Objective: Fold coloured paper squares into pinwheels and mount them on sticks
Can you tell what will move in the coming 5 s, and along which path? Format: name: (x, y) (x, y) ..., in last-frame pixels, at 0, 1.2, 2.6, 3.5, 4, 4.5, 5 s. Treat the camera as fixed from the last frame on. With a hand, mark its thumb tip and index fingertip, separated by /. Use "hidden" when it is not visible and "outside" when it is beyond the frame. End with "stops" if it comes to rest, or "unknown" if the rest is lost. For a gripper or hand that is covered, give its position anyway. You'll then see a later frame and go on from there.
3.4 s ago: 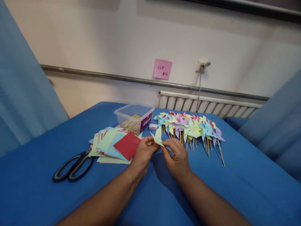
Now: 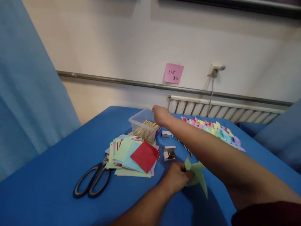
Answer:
pale green paper pinwheel: (196, 173) (181, 150) stops
thin wooden stick: (151, 109) (197, 177) (194, 177) (193, 175) stops
left hand: (197, 175)/(196, 177) (185, 152)/(181, 155) (186, 153)/(183, 158) (186, 154)/(184, 158) (185, 154)/(184, 160) stops
right hand: (156, 117)/(154, 114) (190, 158)/(187, 163) (187, 162)/(188, 165) (189, 157)/(185, 165) (189, 159)/(184, 166) stops

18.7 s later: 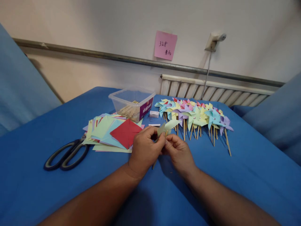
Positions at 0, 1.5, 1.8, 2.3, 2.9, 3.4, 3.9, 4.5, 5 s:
pale green paper pinwheel: (167, 127) (171, 127) (167, 128) (163, 129) (159, 126) (161, 128) (162, 128) (160, 129) (161, 132)
thin wooden stick: (157, 156) (169, 147) (169, 148) (169, 148) (162, 148) (159, 149) (160, 149) (159, 151) (161, 156)
left hand: (163, 134)/(161, 139) (163, 127)/(159, 121) (165, 128)/(163, 126) (163, 127)/(161, 128) (160, 125)/(157, 128) (163, 127)/(161, 132) (163, 127)/(160, 128) (162, 127)/(160, 127) (163, 132)/(161, 130)
right hand: (162, 139)/(163, 144) (168, 131)/(168, 129) (166, 134)/(163, 133) (163, 137)/(164, 139) (159, 140)/(157, 140) (158, 141)/(157, 141) (160, 140)/(159, 141) (159, 141)/(159, 140) (163, 138)/(168, 133)

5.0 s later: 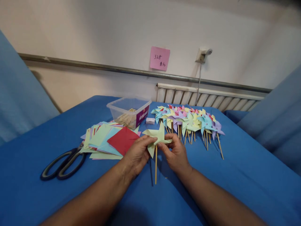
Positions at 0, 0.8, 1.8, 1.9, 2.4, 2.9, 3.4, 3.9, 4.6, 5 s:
pale green paper pinwheel: (157, 139) (158, 139) (154, 135) (154, 135) (160, 138) (156, 136) (156, 133) (158, 131) (155, 133) (154, 133)
thin wooden stick: (156, 162) (158, 160) (153, 154) (153, 154) (150, 161) (149, 158) (155, 154) stops
left hand: (158, 138)/(156, 137) (160, 139)/(158, 137) (158, 136)/(156, 135) (158, 136)/(156, 135) (165, 142)/(162, 141) (157, 135)/(155, 136) (152, 130)/(153, 135) (153, 130)/(154, 135) (156, 133)/(155, 131) (154, 132)/(152, 133)
right hand: (158, 144)/(163, 140) (159, 145)/(164, 132) (160, 148)/(159, 135) (160, 147)/(159, 134) (164, 144)/(162, 132) (157, 146)/(161, 137) (151, 150)/(154, 155) (154, 148)/(156, 154) (152, 151)/(155, 155) (152, 151)/(154, 156)

